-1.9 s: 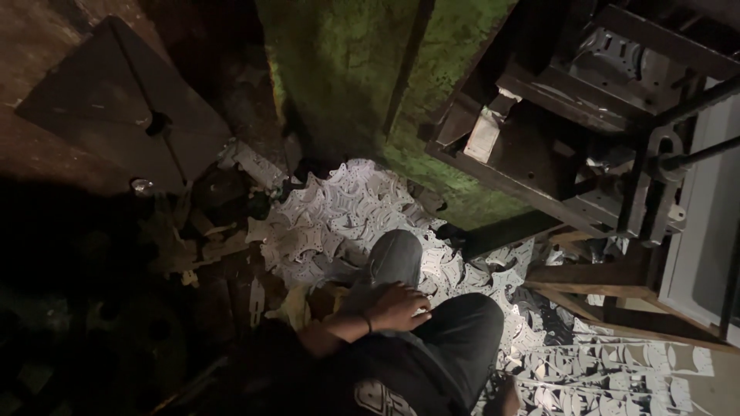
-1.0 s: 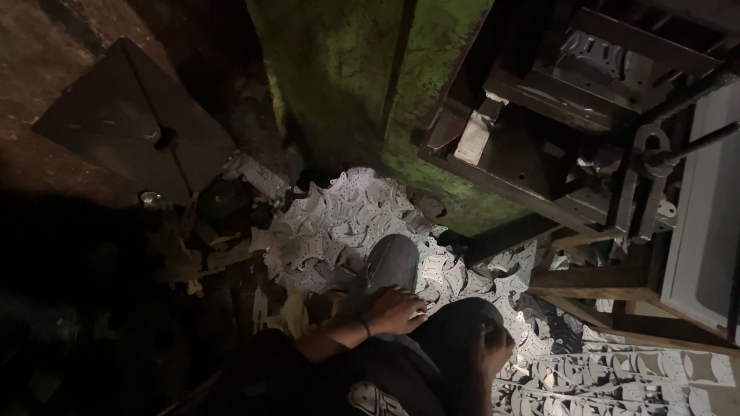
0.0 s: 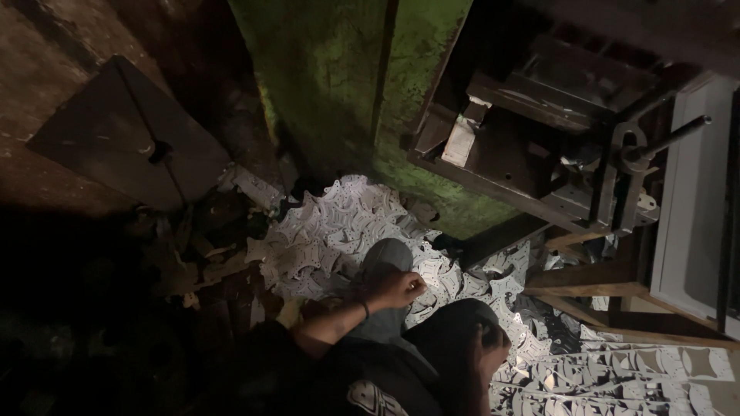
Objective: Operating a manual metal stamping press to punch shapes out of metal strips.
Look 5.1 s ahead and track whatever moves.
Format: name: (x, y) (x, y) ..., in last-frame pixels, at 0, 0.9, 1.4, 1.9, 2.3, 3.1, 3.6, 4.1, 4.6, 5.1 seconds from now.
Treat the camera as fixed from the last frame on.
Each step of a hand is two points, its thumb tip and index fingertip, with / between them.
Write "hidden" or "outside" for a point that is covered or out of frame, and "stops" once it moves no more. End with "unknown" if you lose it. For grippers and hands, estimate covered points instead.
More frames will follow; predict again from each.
punched ladder-like metal strip: hidden hidden (588, 93) (588, 93) (560, 101) (535, 123) (526, 120) (525, 106) (511, 118) (514, 105)
left hand: (426, 290)/(424, 287) (490, 226)/(481, 235) (506, 225)/(501, 234) (519, 161)/(509, 184) (558, 108)/(559, 148) (522, 178)/(522, 174) (521, 160)/(525, 165) (497, 200)/(496, 220) (401, 207)/(415, 199) (392, 203)/(411, 196)

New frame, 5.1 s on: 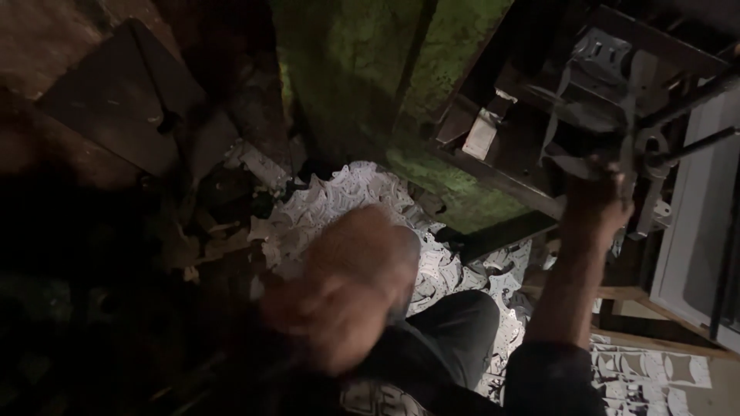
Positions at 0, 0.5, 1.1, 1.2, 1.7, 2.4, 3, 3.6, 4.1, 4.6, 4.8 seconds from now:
punched ladder-like metal strip: (590, 121) (579, 175) (586, 177) (587, 179) (585, 186) (612, 185) (600, 192) (606, 199) (612, 202) (628, 217) (636, 220)
left hand: (450, 214)/(467, 207) (515, 193)/(521, 206) (533, 200)/(544, 215) (531, 201)/(542, 217) (527, 198)/(530, 217) (560, 201)/(567, 222) (490, 253)/(491, 271) (488, 257)/(487, 274) (488, 259)/(488, 277) (497, 262)/(500, 280) (500, 273)/(500, 288)
right hand: (592, 167)/(593, 161) (570, 241)/(566, 234) (583, 261)/(571, 251) (583, 261)/(572, 253) (564, 258)/(559, 248) (573, 254)/(601, 252) (510, 316)/(516, 307) (505, 320)/(512, 310) (517, 325)/(515, 311) (600, 254)/(584, 233) (610, 254)/(615, 235)

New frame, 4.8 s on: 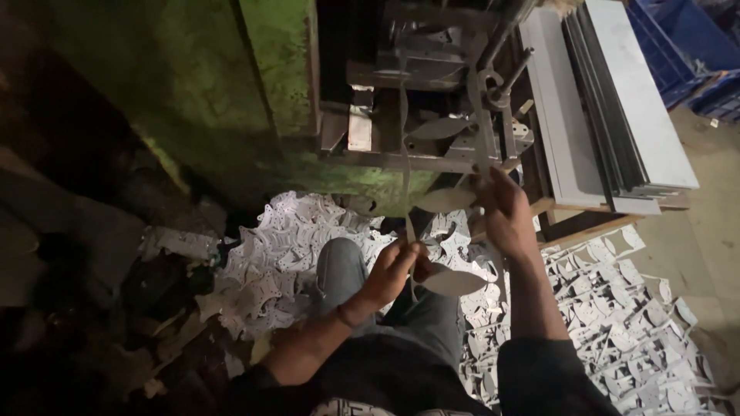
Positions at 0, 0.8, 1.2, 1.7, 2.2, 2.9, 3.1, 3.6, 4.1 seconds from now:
punched ladder-like metal strip: (443, 162) (431, 205) (427, 199) (427, 200) (428, 202) (428, 204) (428, 204) (439, 202) (487, 215)
left hand: (413, 247)/(423, 258) (408, 300)/(427, 304) (402, 295)/(415, 306) (404, 298)/(416, 309) (403, 301)/(415, 312) (403, 302)/(417, 312) (404, 303)/(417, 312) (413, 298)/(429, 286) (412, 298)/(426, 301)
right hand: (481, 187)/(481, 169) (469, 266)/(464, 251) (466, 260)/(459, 245) (467, 263)/(466, 246) (467, 262)/(460, 252) (468, 262)/(461, 248) (470, 263)/(466, 246) (488, 266)/(484, 247) (536, 294)/(532, 281)

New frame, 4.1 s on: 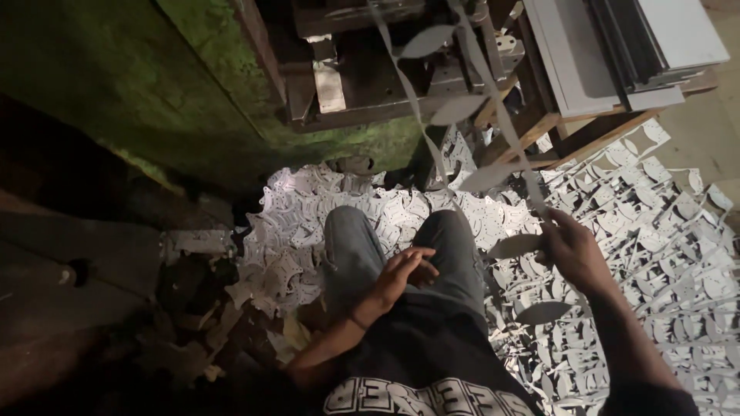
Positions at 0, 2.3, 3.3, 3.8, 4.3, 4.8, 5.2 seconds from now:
left hand: (415, 254)/(431, 253) (368, 249)/(379, 250) (377, 241)/(389, 242) (411, 242)/(431, 232) (463, 372)/(482, 381) (437, 389)/(464, 380) (357, 192)/(379, 186)
right hand: (544, 226)/(539, 212) outside (457, 234)/(473, 226) (430, 250)/(453, 221) (439, 248)/(459, 219) stops

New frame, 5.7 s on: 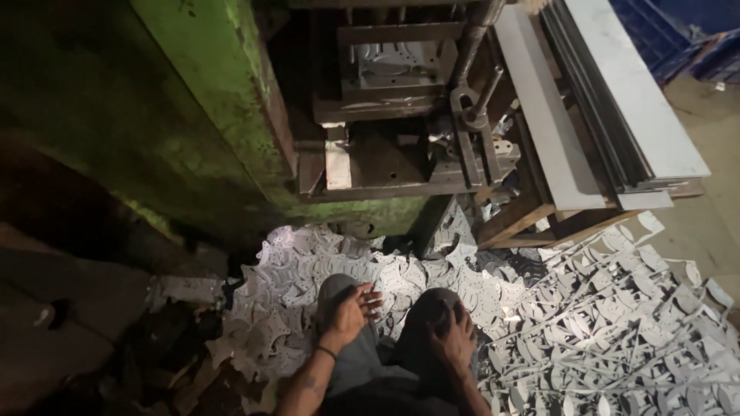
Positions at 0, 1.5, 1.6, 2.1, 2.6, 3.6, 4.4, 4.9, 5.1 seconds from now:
punched ladder-like metal strip: hidden (382, 110) (378, 109) (384, 115) (393, 110) (402, 142) (407, 173) (404, 180) (411, 169)
left hand: (357, 288)/(372, 284) (383, 114)/(395, 145) (381, 118)/(393, 146) (385, 116)/(395, 136) (397, 146)/(409, 167) (407, 176)/(418, 195) (416, 244)/(427, 264) (415, 244)/(427, 268) (424, 228)/(443, 248)

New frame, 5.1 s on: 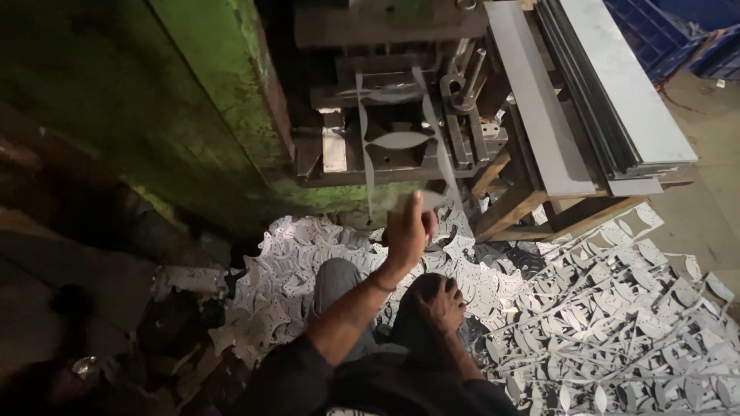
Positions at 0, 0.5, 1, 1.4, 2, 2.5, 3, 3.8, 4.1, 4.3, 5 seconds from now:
punched ladder-like metal strip: (400, 141) (395, 179) (399, 186) (401, 187) (409, 190) (414, 195) (416, 225) (410, 220) (406, 221) (406, 221) (416, 216)
left hand: (413, 197)/(433, 219) (402, 278)/(416, 293) (416, 292)/(428, 311) (421, 295)/(432, 311) (387, 310)/(395, 310) (381, 291)/(386, 282) (373, 230)/(392, 215) (382, 249)/(392, 231) (379, 250)/(389, 233) (380, 250)/(389, 233) (390, 251)/(401, 230)
right hand: (415, 296)/(445, 277) (423, 290)/(446, 275) (467, 246)/(450, 228) (445, 252)/(446, 228) (438, 260)/(457, 225) (455, 255)/(454, 232) (470, 325)/(465, 304) (463, 330)/(463, 302) (456, 329)/(456, 301) (455, 330)/(456, 301) (476, 329)/(475, 301)

